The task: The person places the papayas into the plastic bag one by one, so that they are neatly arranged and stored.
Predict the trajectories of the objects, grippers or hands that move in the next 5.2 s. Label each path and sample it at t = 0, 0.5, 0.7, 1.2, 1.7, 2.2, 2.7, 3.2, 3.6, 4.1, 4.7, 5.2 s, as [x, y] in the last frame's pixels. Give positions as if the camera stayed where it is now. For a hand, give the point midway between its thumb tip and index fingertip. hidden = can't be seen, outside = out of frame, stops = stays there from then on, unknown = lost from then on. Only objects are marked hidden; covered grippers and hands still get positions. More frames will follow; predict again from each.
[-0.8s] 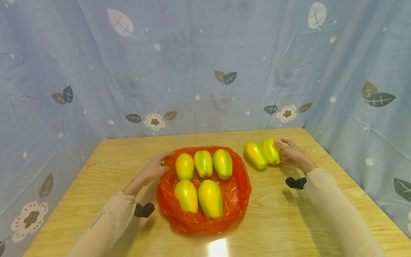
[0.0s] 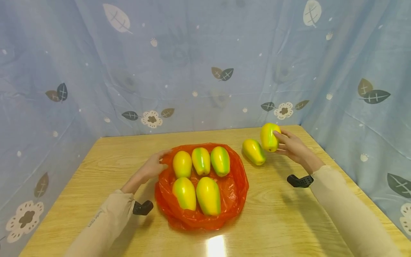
yellow-green papaya: [270, 137] [255, 142] [247, 148] [232, 169] [229, 184] [229, 189] stops
right hand: [279, 130] [264, 134] [257, 141] [240, 159] [236, 173] [235, 179] [234, 182] [234, 180] [245, 160] [270, 136] [277, 139] [261, 142]

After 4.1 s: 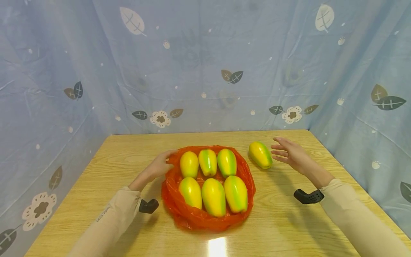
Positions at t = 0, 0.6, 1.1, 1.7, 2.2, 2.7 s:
yellow-green papaya: [260, 155] [260, 155] [260, 155] [251, 144] [216, 146] [196, 166]
right hand: [278, 139] [285, 143] [268, 145] [260, 137] [226, 137] [201, 152]

